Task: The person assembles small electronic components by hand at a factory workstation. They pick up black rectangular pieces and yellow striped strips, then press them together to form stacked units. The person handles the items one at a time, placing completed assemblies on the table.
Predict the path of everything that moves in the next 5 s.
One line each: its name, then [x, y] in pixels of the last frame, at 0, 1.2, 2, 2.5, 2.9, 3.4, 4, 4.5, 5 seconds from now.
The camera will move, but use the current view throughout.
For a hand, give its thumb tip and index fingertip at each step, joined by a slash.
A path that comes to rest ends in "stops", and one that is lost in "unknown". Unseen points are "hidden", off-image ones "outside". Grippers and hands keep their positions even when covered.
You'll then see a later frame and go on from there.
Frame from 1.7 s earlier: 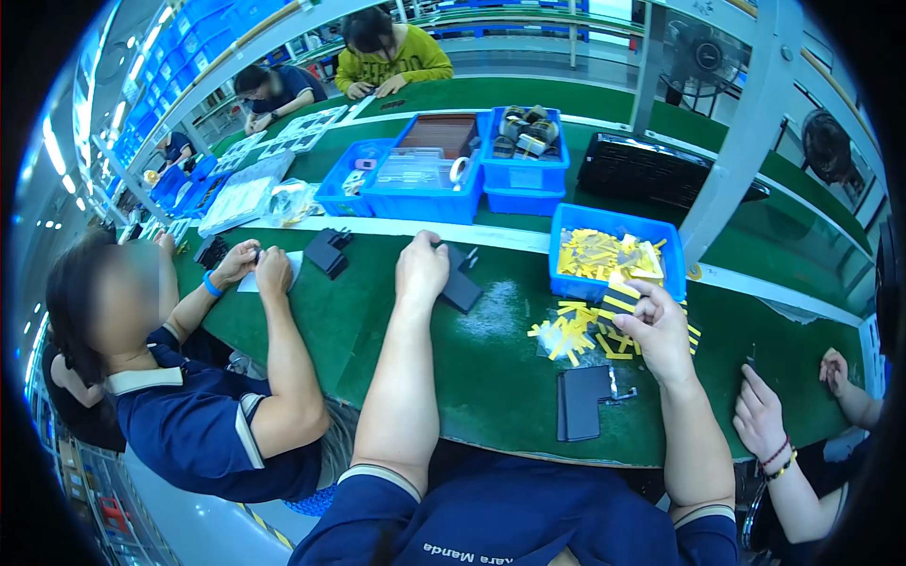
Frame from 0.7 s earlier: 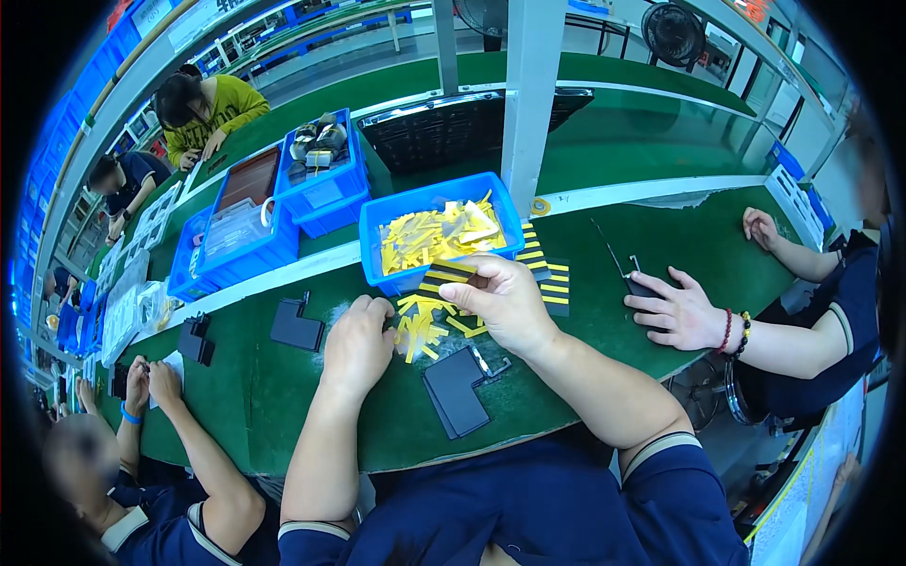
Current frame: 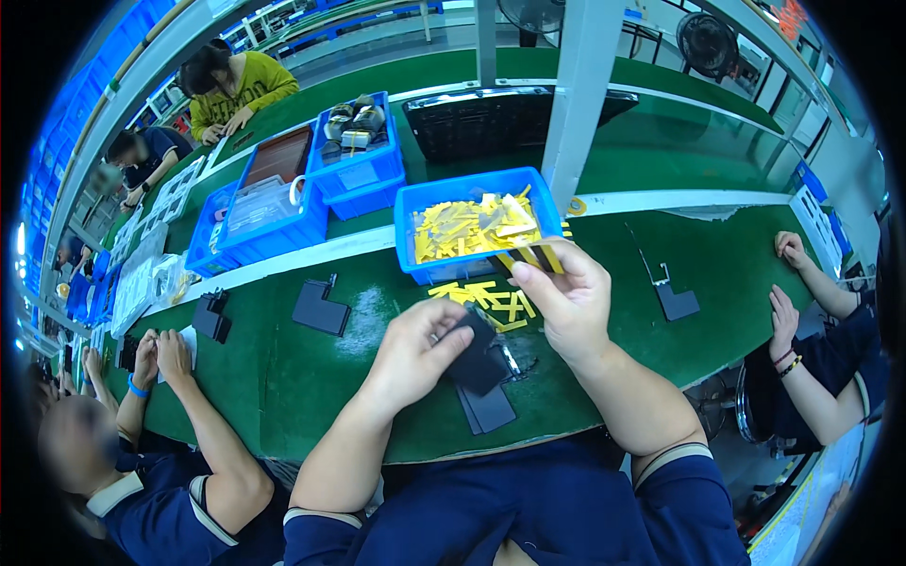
black L-shaped piece: [474, 354] [466, 331] [472, 346] [480, 358] [468, 344] [461, 350] [462, 326] stops
yellow and black striped strip sheet: [531, 258] [480, 297] [485, 293] [505, 296] [489, 294] [483, 290] [470, 271] [474, 287] [465, 288]
left hand: [467, 333]/[465, 320] [448, 306]/[448, 297] [461, 316]/[465, 306] [475, 325]/[475, 313] [461, 315]/[463, 301] [458, 315]/[459, 304] [454, 299]/[454, 288] [470, 323]/[464, 308] [458, 319]/[448, 301]
right hand: [514, 273]/[511, 253] [493, 303]/[494, 289] [490, 301]/[485, 288] [481, 304]/[486, 288] [493, 311]/[482, 284] [506, 298]/[507, 280] [496, 309]/[485, 287] [484, 316]/[489, 305] [488, 315]/[495, 301]

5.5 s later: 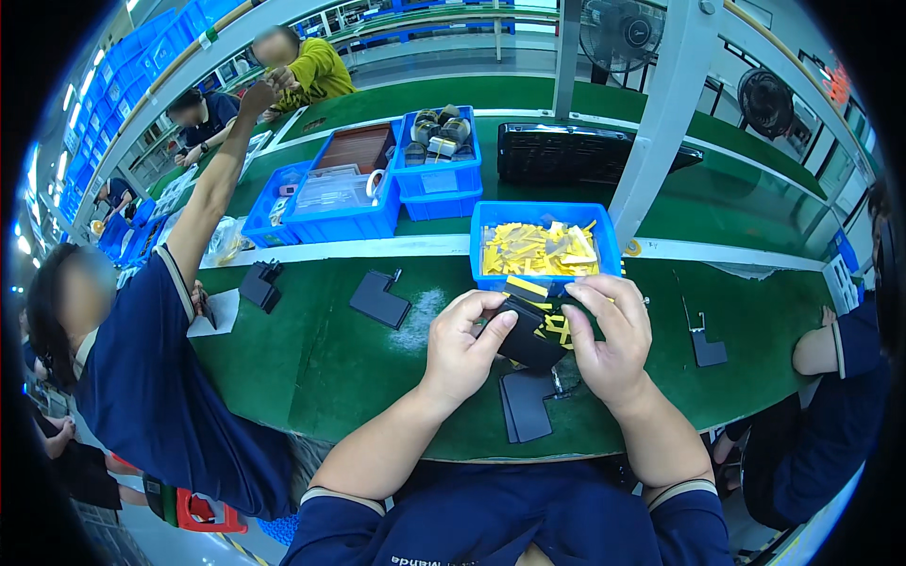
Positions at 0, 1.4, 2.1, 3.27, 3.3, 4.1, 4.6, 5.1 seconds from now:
black L-shaped piece: [528, 338] [535, 355] [530, 347] [378, 300] stops
black L-shaped piece: [528, 405] [528, 405] [528, 405] [528, 405] [528, 405] [540, 402] [507, 326] [504, 328]
yellow and black striped strip sheet: [528, 293] [539, 306] [539, 303] [526, 313] [525, 312] [564, 290] [529, 354] [523, 358]
left hand: [509, 316]/[505, 307] [516, 322]/[522, 313] [513, 322]/[519, 312] [513, 324]/[513, 301] [511, 324]/[510, 302] [545, 412]/[548, 356] [503, 316]/[499, 281] [495, 313]/[497, 298]
right hand: [567, 314]/[574, 293] [561, 324]/[561, 313] [577, 289]/[562, 275] [535, 317]/[534, 309] [533, 319]/[533, 311] [565, 298]/[568, 287] [531, 364]/[532, 353] [530, 364]/[531, 353]

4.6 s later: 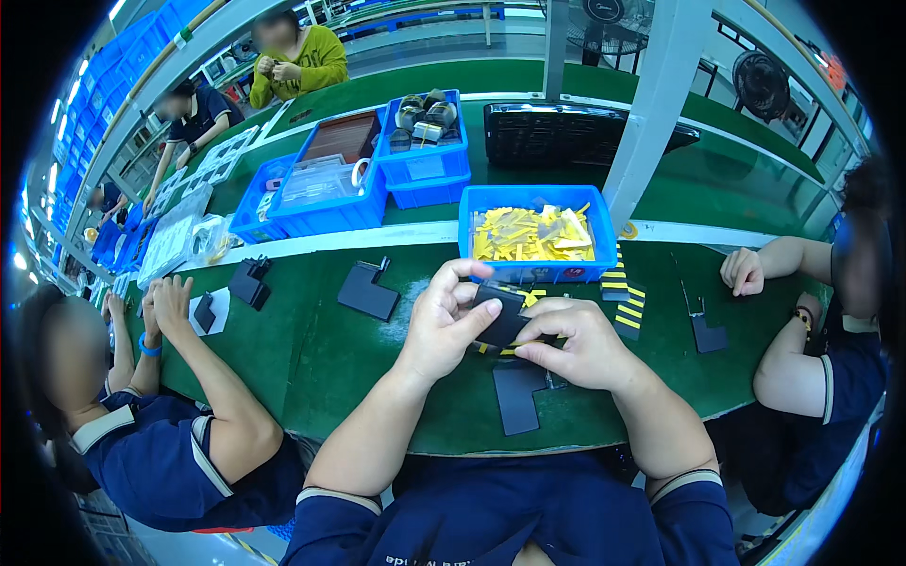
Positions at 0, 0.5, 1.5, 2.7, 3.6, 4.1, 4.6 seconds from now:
black L-shaped piece: [498, 316] [495, 319] [521, 346] [528, 355] [521, 336] [521, 321] [532, 335]
yellow and black striped strip sheet: [524, 344] [517, 348] [549, 300] [556, 310] [532, 298] [538, 301] hidden
left hand: [495, 305]/[490, 269] [487, 302]/[488, 286] [514, 320]/[516, 313] [519, 323]/[519, 315] [504, 306]/[510, 293] [509, 311]/[502, 296] [527, 334]/[525, 319]
right hand: [526, 354]/[527, 342] [524, 354]/[525, 343] [543, 308]/[543, 296] [533, 313]/[533, 298] [543, 309]/[542, 301] [538, 318]/[543, 292] [538, 330]/[543, 317]

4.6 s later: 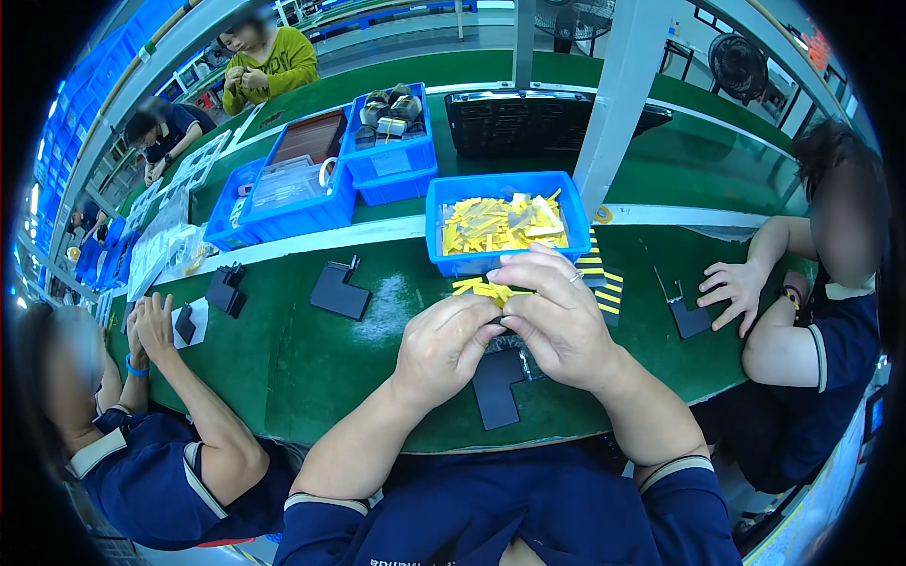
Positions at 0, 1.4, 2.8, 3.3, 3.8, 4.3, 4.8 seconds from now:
yellow and black striped strip sheet: hidden [521, 276] [515, 296] [503, 292] [502, 293] [493, 294] [499, 299]
left hand: [497, 327]/[493, 312] [470, 301]/[468, 291] [469, 298]/[471, 293] [477, 305]/[481, 295] [472, 303]/[481, 292] [481, 316]/[486, 305] [485, 319]/[487, 309]
right hand: [507, 322]/[510, 309] [528, 281]/[534, 260] [523, 287]/[527, 281] [520, 298]/[525, 294] [519, 301]/[511, 288] [515, 293]/[502, 299] [514, 291]/[505, 298]

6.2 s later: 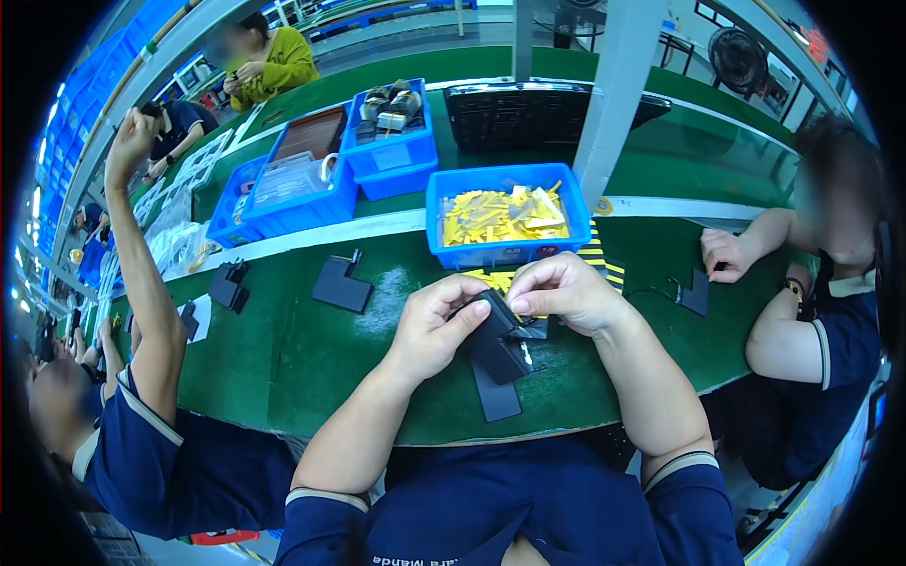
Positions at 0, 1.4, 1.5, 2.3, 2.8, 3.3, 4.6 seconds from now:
black L-shaped piece: [495, 340] [346, 281] [348, 283] [381, 253] [483, 309] [484, 316] [354, 279]
left hand: [486, 307]/[489, 295] [322, 255]/[311, 246] [327, 253]/[299, 238] [414, 285]/[362, 201] [493, 354]/[500, 254] [498, 371]/[497, 258] [465, 302]/[465, 283]

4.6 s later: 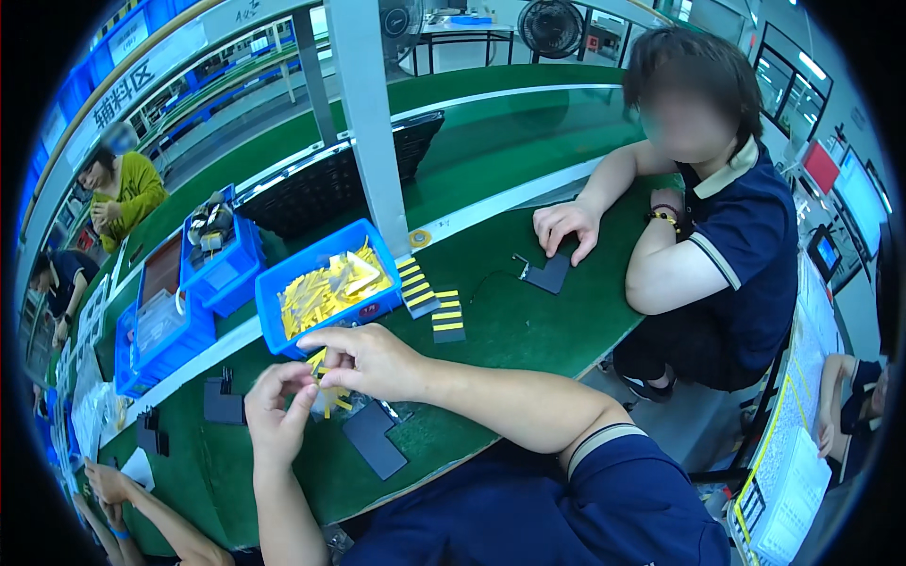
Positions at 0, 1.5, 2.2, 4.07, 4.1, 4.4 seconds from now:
black L-shaped piece: [374, 439] [385, 441] [304, 382] [344, 409] stops
yellow and black striped strip sheet: [317, 364] [338, 356] [332, 359] [346, 359] [346, 359] [361, 358]
left hand: [314, 388]/[307, 371] [411, 470]/[375, 406] [289, 372]/[277, 358] [331, 385]/[332, 376] stops
right hand: [327, 383]/[306, 346] [331, 359]/[331, 352] [339, 387]/[340, 380] [339, 364]/[337, 356] stops

